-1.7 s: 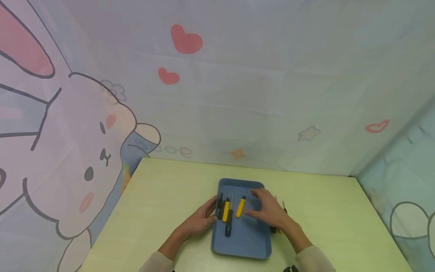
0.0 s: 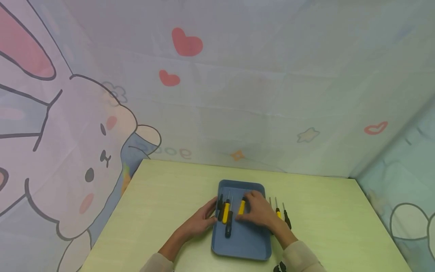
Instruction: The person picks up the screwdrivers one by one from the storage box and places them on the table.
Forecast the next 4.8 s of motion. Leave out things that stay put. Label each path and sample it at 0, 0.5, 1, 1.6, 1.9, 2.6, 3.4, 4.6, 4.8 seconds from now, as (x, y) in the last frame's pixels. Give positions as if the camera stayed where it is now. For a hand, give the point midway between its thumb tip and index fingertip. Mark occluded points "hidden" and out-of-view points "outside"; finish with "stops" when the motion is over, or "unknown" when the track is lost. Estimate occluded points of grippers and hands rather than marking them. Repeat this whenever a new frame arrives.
yellow-handled screwdriver: (243, 206) (246, 206) (248, 207) (248, 206) (248, 207) (249, 211) (251, 211) (263, 216) (267, 216)
right hand: (237, 202) (239, 204) (241, 204) (243, 204) (243, 204) (244, 210) (246, 209) (257, 213) (261, 213)

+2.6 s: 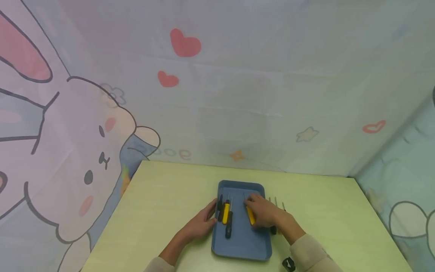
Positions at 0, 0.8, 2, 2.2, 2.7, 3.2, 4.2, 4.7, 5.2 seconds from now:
yellow-handled screwdriver: (249, 212) (252, 212) (263, 216) (268, 215) (282, 214) (290, 214) (299, 213) (297, 215) (295, 217)
right hand: (244, 210) (246, 210) (258, 213) (261, 213) (274, 211) (282, 211) (290, 211) (288, 214) (287, 216)

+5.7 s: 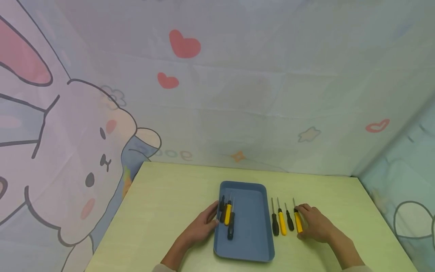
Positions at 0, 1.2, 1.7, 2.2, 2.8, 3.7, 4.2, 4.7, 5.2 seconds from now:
right hand: (289, 217) (271, 206) (264, 207) (261, 204) (258, 204) (256, 207) stops

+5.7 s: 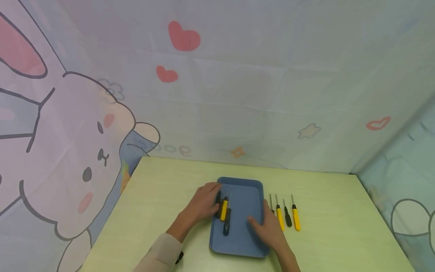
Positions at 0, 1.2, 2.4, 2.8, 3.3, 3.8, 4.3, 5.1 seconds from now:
left hand: (219, 191) (218, 196) (220, 199) (221, 198) (220, 200) (222, 195) (221, 193) (214, 194)

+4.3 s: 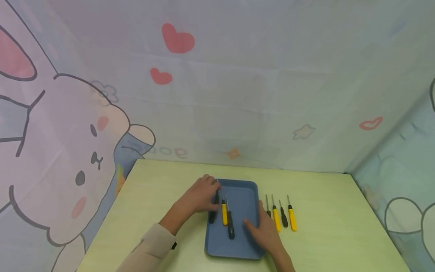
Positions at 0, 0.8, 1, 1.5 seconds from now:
small black screwdriver: (217, 197) (208, 197) (205, 198) (200, 202)
left hand: (218, 194) (210, 196) (206, 196) (201, 201)

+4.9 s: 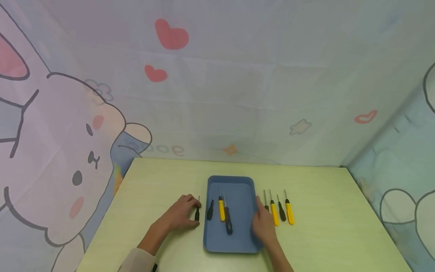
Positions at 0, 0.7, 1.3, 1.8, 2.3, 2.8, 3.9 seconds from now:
left hand: (199, 210) (199, 210) (199, 208) (208, 202) (211, 201) stops

